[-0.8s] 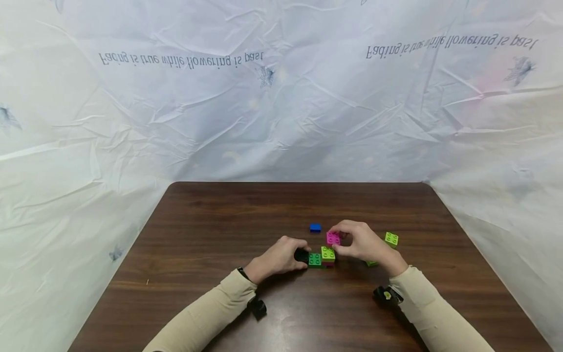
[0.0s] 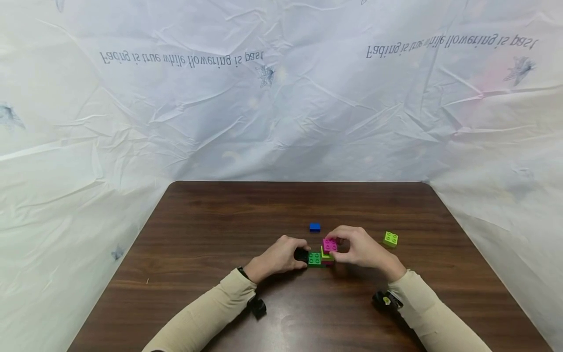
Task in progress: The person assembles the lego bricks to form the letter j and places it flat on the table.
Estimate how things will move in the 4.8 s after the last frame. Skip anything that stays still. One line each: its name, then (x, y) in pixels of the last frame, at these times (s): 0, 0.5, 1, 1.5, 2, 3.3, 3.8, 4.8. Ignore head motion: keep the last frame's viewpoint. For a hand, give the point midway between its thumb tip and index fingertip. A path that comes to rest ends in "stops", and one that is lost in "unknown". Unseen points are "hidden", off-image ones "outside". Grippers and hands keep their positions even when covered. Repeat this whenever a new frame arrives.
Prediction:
right hand: (331, 249) (329, 252) (329, 253) (330, 253) (329, 253) (328, 254) (334, 248) (356, 239)

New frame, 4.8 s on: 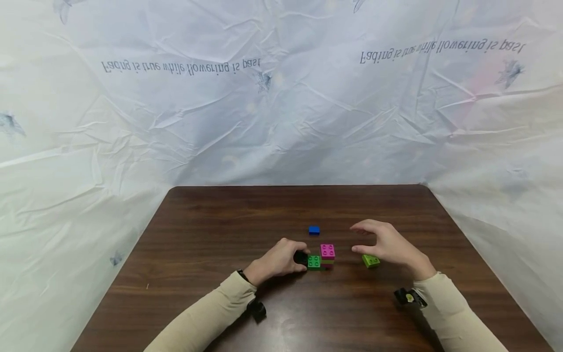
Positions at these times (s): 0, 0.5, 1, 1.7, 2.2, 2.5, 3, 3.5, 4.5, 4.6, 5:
lime square lego brick: (370, 260) (370, 260) (370, 260) (370, 260) (370, 260) (370, 260) (370, 260) (371, 258) (369, 256) (368, 255) (363, 248)
right hand: (354, 241) (359, 245) (361, 250) (363, 255) (363, 259) (365, 259) (367, 261) (369, 260) (370, 258) (369, 257) (363, 251)

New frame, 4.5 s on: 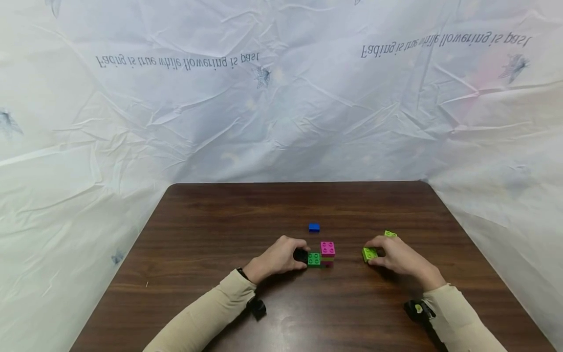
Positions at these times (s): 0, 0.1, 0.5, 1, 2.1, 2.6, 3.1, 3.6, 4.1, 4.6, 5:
lime square lego brick: (369, 254) (369, 254) (364, 246) (357, 240) (345, 235) (337, 234) (332, 235) (331, 239) stops
right hand: (371, 256) (370, 255) (364, 249) (357, 244) (344, 238) (336, 238) (330, 241) (328, 244) (325, 247) stops

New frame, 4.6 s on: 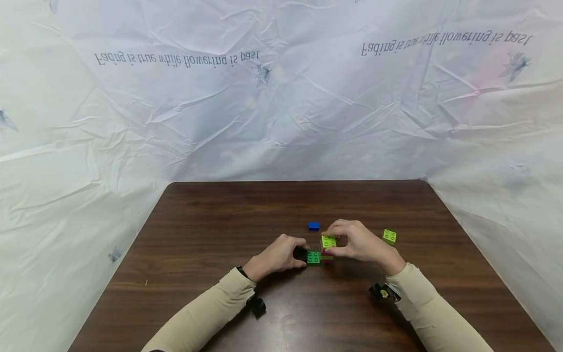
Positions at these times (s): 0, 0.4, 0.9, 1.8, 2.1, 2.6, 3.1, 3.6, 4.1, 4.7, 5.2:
right hand: (326, 246) (325, 247) (326, 248) (325, 249) (324, 249) (324, 248) (327, 244) (337, 235) (349, 230) (360, 226) (368, 225)

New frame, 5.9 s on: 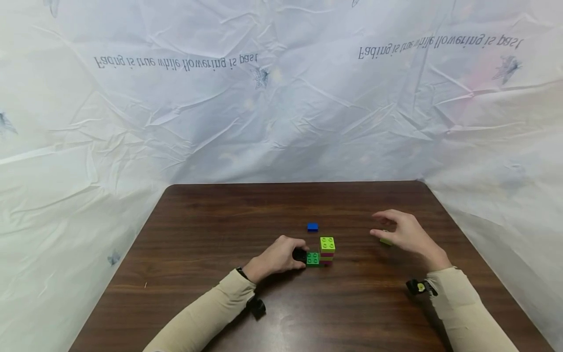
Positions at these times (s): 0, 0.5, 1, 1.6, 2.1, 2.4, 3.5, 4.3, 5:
lime square lego brick: (385, 242) (385, 242) (385, 242) (385, 242) (388, 235) (387, 237) (371, 224) (351, 221) (336, 226)
right hand: (376, 226) (380, 229) (386, 232) (387, 235) (388, 236) (389, 238) (373, 225) (352, 225) (337, 230)

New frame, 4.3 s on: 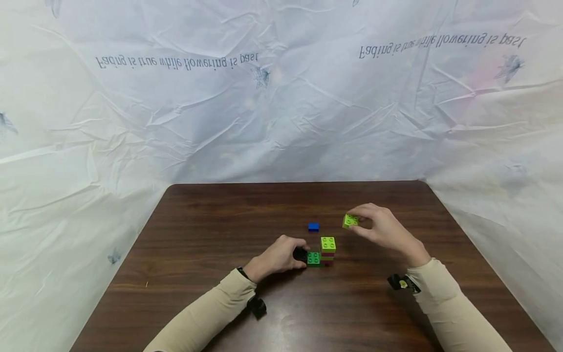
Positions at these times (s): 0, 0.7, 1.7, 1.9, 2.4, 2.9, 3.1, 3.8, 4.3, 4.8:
pink square lego brick: (328, 253) (328, 253) (328, 253) (328, 253) (328, 253) (328, 253) (328, 253) (326, 243) (325, 234) (323, 233)
lime square lego brick: (328, 243) (328, 243) (328, 243) (328, 243) (328, 243) (328, 243) (328, 243) (326, 237) (324, 226) (321, 225)
lime square lego brick: (350, 221) (336, 226) (329, 237) (329, 238) (327, 238) (327, 238) (328, 237) (326, 226) (325, 218) (321, 217)
left hand: (311, 262) (310, 261) (310, 261) (310, 261) (310, 260) (310, 260) (310, 260) (311, 255) (309, 248) (308, 247)
right hand: (352, 224) (337, 229) (329, 241) (329, 241) (328, 242) (328, 243) (328, 243) (325, 231) (323, 221) (322, 221)

